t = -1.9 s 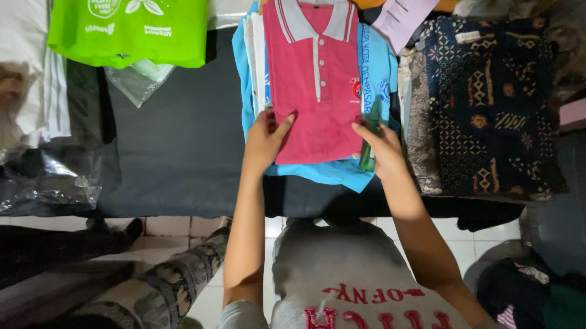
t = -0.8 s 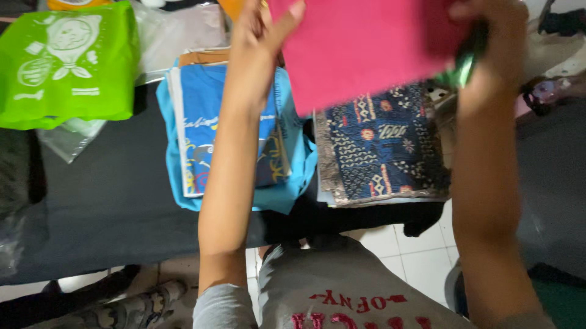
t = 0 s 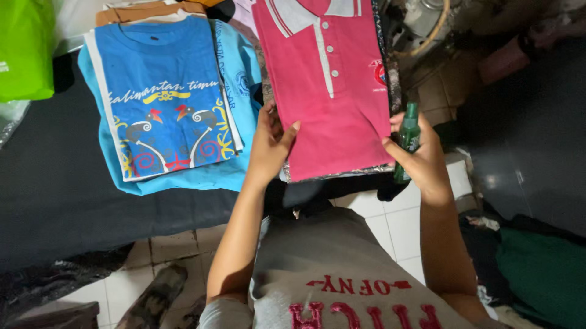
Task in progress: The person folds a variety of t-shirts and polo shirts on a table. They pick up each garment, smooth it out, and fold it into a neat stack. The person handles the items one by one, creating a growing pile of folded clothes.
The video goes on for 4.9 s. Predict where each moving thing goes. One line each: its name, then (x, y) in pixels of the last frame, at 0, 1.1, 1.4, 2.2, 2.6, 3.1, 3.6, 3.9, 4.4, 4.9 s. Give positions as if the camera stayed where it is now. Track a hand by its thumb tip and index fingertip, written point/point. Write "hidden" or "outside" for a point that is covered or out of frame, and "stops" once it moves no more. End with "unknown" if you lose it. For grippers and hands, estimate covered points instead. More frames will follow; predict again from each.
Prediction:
blue bird-print t-shirt: (167, 99) (167, 99) (167, 99) (167, 99) (167, 99) (167, 99) (167, 99) (167, 99) (189, 100) (185, 109)
green spray bottle: (407, 142) (160, 132) (146, 108) (186, 72) (202, 125) (189, 141) (229, 156) (248, 151) (257, 153) (255, 138)
left hand: (300, 123)/(279, 95) (114, 168)/(96, 144) (116, 154)/(93, 133) (133, 143)/(113, 120) (126, 153)/(111, 131) (135, 164)/(124, 151) (138, 168)/(131, 162) (146, 161)/(137, 152) (161, 153)/(141, 137) (138, 132)/(143, 125)
right hand: (382, 139)/(393, 122) (153, 147)/(144, 126) (142, 116)/(134, 92) (179, 80)/(179, 58) (196, 139)/(194, 118) (185, 153)/(174, 127) (216, 165)/(232, 146) (228, 156)/(247, 151) (239, 151)/(247, 143) (238, 126)/(241, 125)

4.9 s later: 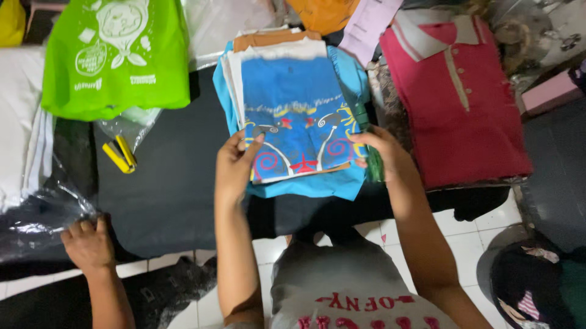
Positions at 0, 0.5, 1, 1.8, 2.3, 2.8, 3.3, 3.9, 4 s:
blue bird-print t-shirt: (298, 119) (388, 22) (404, 69) (407, 108) (398, 117) stops
green spray bottle: (371, 148) (559, 10) (490, 127) (511, 174) (301, 169) (245, 115) (264, 138) (280, 147) (282, 142)
left hand: (261, 140)/(261, 134) outside (368, 114)/(358, 100) (364, 175)/(338, 150) (252, 166)/(243, 145) (220, 159)/(207, 139) (219, 159)/(209, 136) (243, 148)/(227, 123) (242, 148)/(226, 125)
right hand: (356, 135)/(354, 135) outside (468, 119)/(471, 107) (474, 182)/(503, 141) (289, 178)/(296, 136) (233, 118)/(227, 93) (254, 148)/(248, 129) (270, 137)/(268, 136) (278, 119)/(269, 130)

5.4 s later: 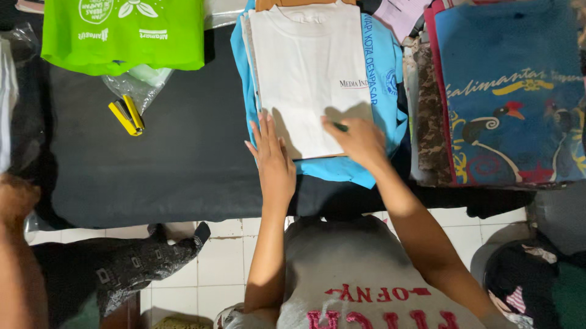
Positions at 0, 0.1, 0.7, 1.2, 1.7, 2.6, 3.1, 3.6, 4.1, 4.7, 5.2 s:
white t-shirt with small logo: (309, 80) (309, 80) (313, 85) (308, 82) (316, 93) (504, 92) (508, 93) (468, 106) stops
green spray bottle: (340, 127) (361, 131) (360, 148) (380, 140) (400, 109) outside outside (365, 172) (296, 123) (283, 59) (324, 60)
left hand: (281, 144)/(268, 117) (282, 144)/(266, 122) (275, 140)/(271, 141) (269, 136)/(260, 131) (260, 106)/(258, 89) (445, 131)/(437, 111) (428, 150)/(408, 126) (306, 162)/(296, 143) (264, 147)/(250, 110) (262, 130)/(242, 106) (271, 137)/(254, 103)
right hand: (322, 123)/(338, 138) (341, 122)/(354, 145) (342, 157)/(362, 132) (370, 122)/(370, 113) (385, 96)/(383, 96) (575, 134)/(578, 132) outside (380, 120)/(359, 167) (278, 123)/(298, 125) (264, 54)/(288, 71) (307, 54)/(330, 62)

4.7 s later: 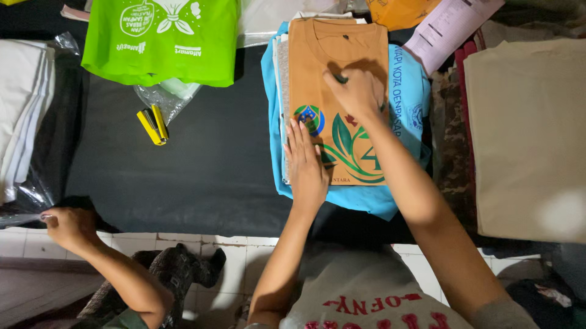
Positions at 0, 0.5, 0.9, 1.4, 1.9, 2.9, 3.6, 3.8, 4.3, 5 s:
tan leaf-print t-shirt: (337, 102) (337, 102) (337, 102) (337, 102) (347, 113) (350, 108) (510, 50) (485, 103) (473, 119) (486, 131)
green spray bottle: (341, 80) (381, 84) (379, 142) (392, 180) (407, 195) (429, 167) (572, 184) outside outside (393, 226)
left hand: (316, 150)/(300, 124) (324, 157)/(313, 122) (318, 157)/(310, 129) (307, 177)/(300, 175) (311, 182)/(305, 171) (312, 143)/(312, 131) (468, 49)/(453, 55) (446, 146)/(443, 129) (451, 173)/(439, 158) (354, 197)/(347, 178)
right hand: (323, 74)/(343, 92) (366, 77)/(385, 86) (365, 135)/(375, 137) (369, 190)/(391, 165) (384, 190)/(398, 176) (419, 160)/(420, 146) unknown

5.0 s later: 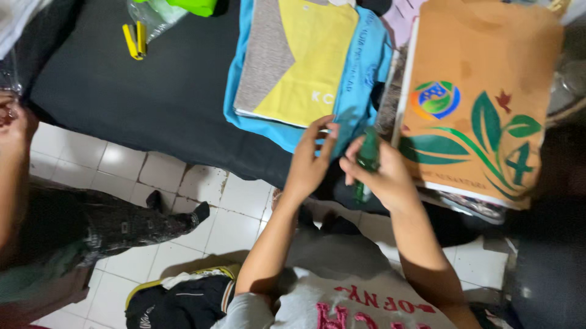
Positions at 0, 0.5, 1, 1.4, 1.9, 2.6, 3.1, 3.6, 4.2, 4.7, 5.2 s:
yellow and gray t-shirt: (298, 59) (298, 59) (298, 59) (298, 59) (298, 59) (298, 59) (292, 60) (294, 65) (293, 66) (292, 72) outside
green spray bottle: (366, 163) (300, 96) (295, 33) (338, 34) (328, 85) (312, 116) (319, 129) (336, 146) (335, 140) (376, 106) (583, 67)
left hand: (335, 136)/(332, 117) (248, 122)/(242, 90) (266, 103)/(250, 77) (280, 90)/(263, 62) (268, 95)/(257, 68) (236, 104)/(230, 101) (239, 100)/(236, 98) (255, 101)/(240, 84) (252, 95)/(250, 94) (204, 34)/(215, 30) outside
right hand: (348, 162)/(354, 155) (282, 86)/(300, 106) (279, 24)/(296, 49) (325, 16)/(343, 34) (316, 73)/(334, 83) (296, 114)/(318, 115) (306, 129)/(323, 119) (322, 133)/(334, 125) (323, 127)/(330, 126) (367, 93)/(363, 74) outside

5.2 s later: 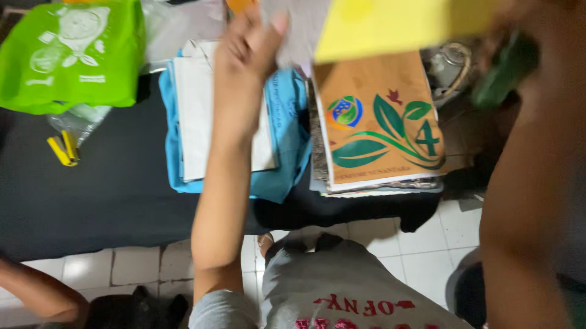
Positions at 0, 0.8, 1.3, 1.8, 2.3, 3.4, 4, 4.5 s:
yellow and gray t-shirt: (375, 26) (364, 120) (367, 127) stops
green spray bottle: (505, 71) (452, 184) (403, 203) (248, 172) (220, 157) (252, 106) (255, 169) (258, 182)
left hand: (276, 40)/(276, 38) (324, 176)/(318, 167) (299, 178)/(289, 162) (211, 180)/(198, 159) (200, 176)/(177, 157) (211, 173)/(183, 153) (211, 202)/(177, 177) (196, 208)/(180, 192)
right hand: (506, 22)/(508, 0) (435, 173)/(432, 153) (376, 192)/(386, 187) (247, 134)/(241, 164) (205, 155)/(227, 162) (238, 100)/(254, 115) (242, 163)/(257, 172) (241, 194)/(256, 174)

